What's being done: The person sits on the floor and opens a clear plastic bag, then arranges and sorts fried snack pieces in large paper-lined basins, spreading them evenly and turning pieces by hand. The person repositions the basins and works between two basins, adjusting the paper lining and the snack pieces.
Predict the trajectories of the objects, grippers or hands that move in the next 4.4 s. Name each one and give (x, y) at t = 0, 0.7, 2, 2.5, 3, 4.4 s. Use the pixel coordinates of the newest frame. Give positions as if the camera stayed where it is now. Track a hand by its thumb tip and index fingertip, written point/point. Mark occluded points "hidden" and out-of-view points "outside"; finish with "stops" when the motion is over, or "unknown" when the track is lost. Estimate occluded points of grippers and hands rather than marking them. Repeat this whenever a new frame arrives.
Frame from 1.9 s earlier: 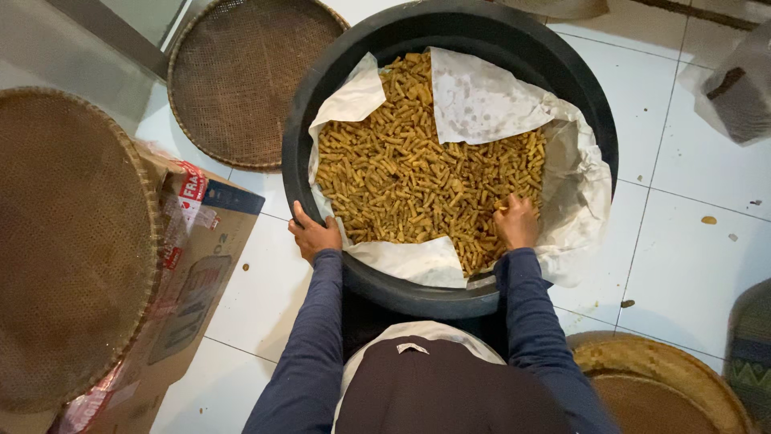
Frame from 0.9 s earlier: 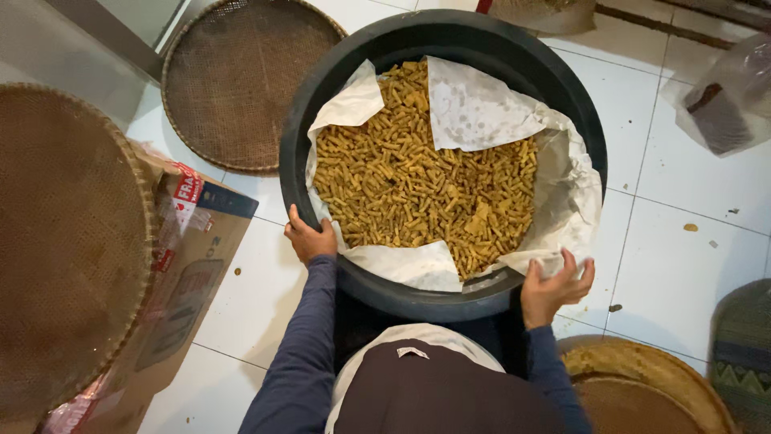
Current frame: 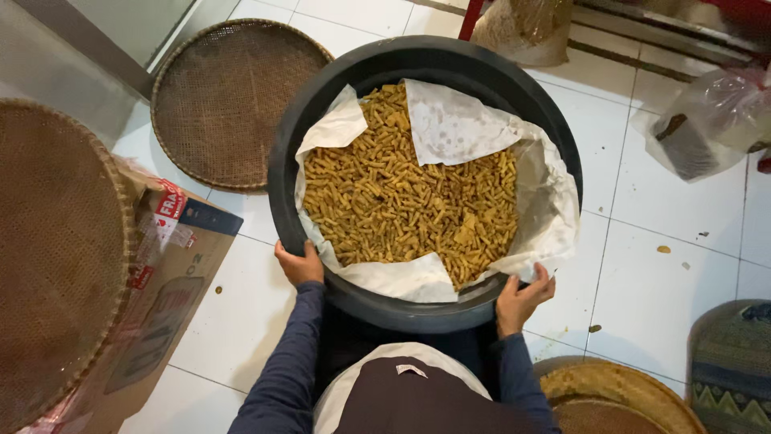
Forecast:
large black basin of fried snacks: (424, 184) (439, 155) hidden hidden (481, 162) (469, 164)
stack of dark woven bamboo trays: (237, 104) (237, 104) (246, 84) (249, 46) (268, 38) (8, 259)
left hand: (309, 238)/(276, 237) (336, 216)/(302, 216) (255, 137)/(264, 147) (228, 59)/(235, 71) (208, 152)/(212, 144) (41, 398)/(117, 356)
right hand: (516, 273)/(540, 263) (566, 195)/(587, 176) unknown

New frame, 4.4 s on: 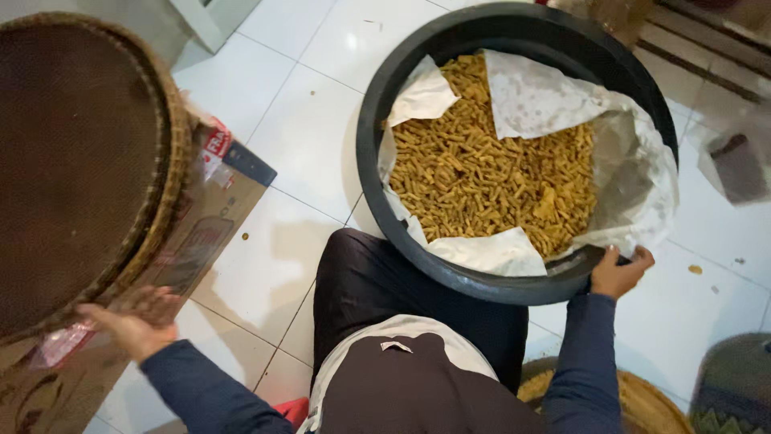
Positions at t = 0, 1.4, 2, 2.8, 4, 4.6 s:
stack of dark woven bamboo trays: (54, 175) (155, 70) stops
white paper lining: (545, 101) (564, 88) (557, 55) (552, 66) stops
left hand: (73, 314)/(146, 288) (354, 107)/(359, 121) (354, 113)/(358, 126) (356, 115)/(358, 127) (356, 112)/(358, 124) (353, 116)/(355, 130)
right hand: (616, 238)/(646, 239) (544, 86)/(545, 82) (460, 51)/(467, 45) (471, 139)/(471, 138) (398, 111)/(400, 92) (454, 79)/(453, 65)

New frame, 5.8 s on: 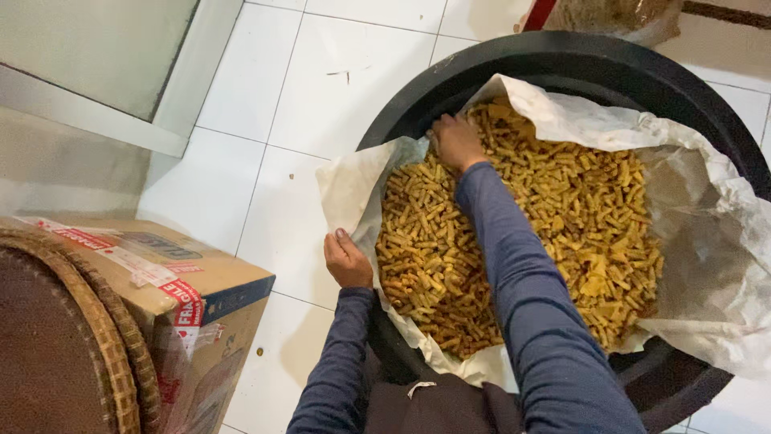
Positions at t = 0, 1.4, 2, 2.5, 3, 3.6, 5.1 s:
large black basin of fried snacks: (563, 229) (563, 229) (563, 229) (563, 229) (563, 229) (563, 229) (535, 301)
white paper lining: (572, 121) (571, 123) (573, 123) (572, 125) (570, 125) (565, 136) (572, 203)
left hand: (339, 230)/(345, 242) (339, 232)/(344, 242) (339, 231)/(344, 241) (339, 230)/(343, 238) (339, 231)/(344, 240) (333, 232)/(339, 243) (451, 379)/(441, 359)
right hand: (423, 132)/(430, 125) (453, 140)/(452, 126) (486, 154)/(476, 133) (441, 154)/(442, 146) (511, 172)/(514, 160) (495, 147)/(501, 124) outside

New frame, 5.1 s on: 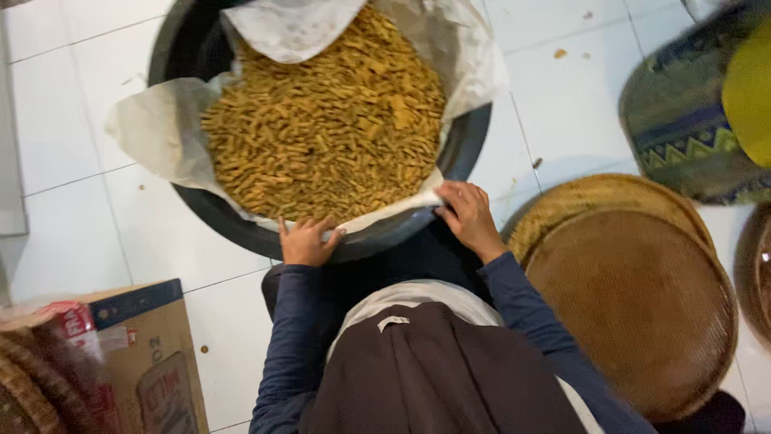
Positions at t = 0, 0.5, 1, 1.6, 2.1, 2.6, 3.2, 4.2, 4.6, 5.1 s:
large black basin of fried snacks: (319, 102) (318, 106) (320, 104) (324, 102) (329, 103) (334, 100) (337, 111) (232, 105) (143, 53) (83, 23)
light brown woven bamboo sieve: (629, 313) (629, 319) (610, 284) (613, 280) (594, 202) (594, 202) (594, 202) hidden hidden hidden
left hand: (343, 230)/(332, 224) (333, 228)/(327, 229) (332, 228)/(325, 229) (333, 226)/(325, 226) (305, 208)/(284, 203) (275, 211)/(225, 233) (280, 234)/(236, 251) (194, 246)/(160, 266) (119, 196)/(83, 218) (56, 149)/(13, 174)
right hand: (446, 209)/(440, 192) (519, 270)/(548, 277) (495, 239)/(514, 234) (500, 273)/(518, 260) (465, 121)/(505, 106) (462, 64)/(487, 60) (480, 80)/(489, 75) (367, 105)/(384, 87) (292, 48)/(309, 32) outside

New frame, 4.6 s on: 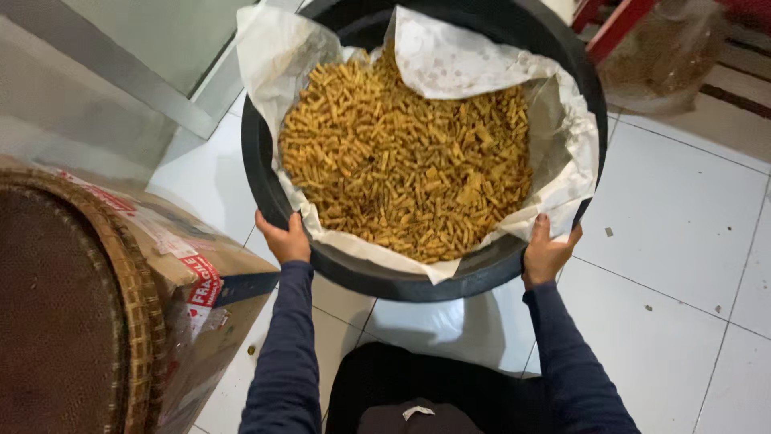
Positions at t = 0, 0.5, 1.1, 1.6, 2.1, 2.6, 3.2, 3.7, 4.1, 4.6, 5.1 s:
large black basin of fried snacks: (424, 133) (404, 83) (413, 22) outside outside outside outside outside outside outside outside
left hand: (294, 207)/(253, 203) (287, 144)/(241, 139) (301, 95)/(262, 91) (328, 25)/(290, 26) (368, 8)/(330, 17) (369, 26)/(332, 33) outside outside outside outside outside
right hand: (544, 213)/(570, 209) (529, 126)/(559, 123) (482, 113)/(505, 121) (513, 4)/(532, 18) outside (496, 9)/(510, 33) outside outside outside outside outside

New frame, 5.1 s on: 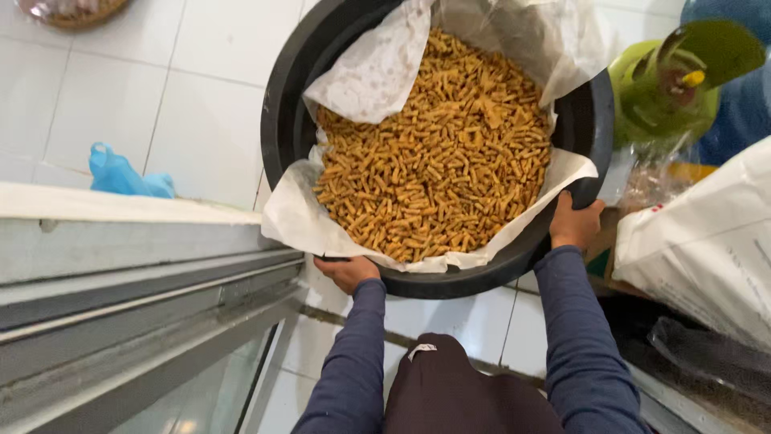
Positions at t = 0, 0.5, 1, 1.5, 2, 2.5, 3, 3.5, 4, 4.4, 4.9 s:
large black basin of fried snacks: (437, 133) (430, 91) (428, 67) (429, 19) (432, 10) outside outside outside outside outside outside
left hand: (343, 250)/(312, 256) (345, 212)/(316, 222) (333, 163)/(302, 171) (330, 107)/(297, 110) (338, 103)/(303, 105) (343, 77)/(307, 82) (335, 38)/(302, 43) outside/(297, 2) (337, 1)/outside outside outside
right hand: (566, 184)/(591, 189) (561, 132)/(583, 143) (550, 117)/(570, 131) (547, 80)/(573, 95) (553, 62)/(579, 77) (555, 27)/(575, 45) outside/(571, 17) outside outside outside outside

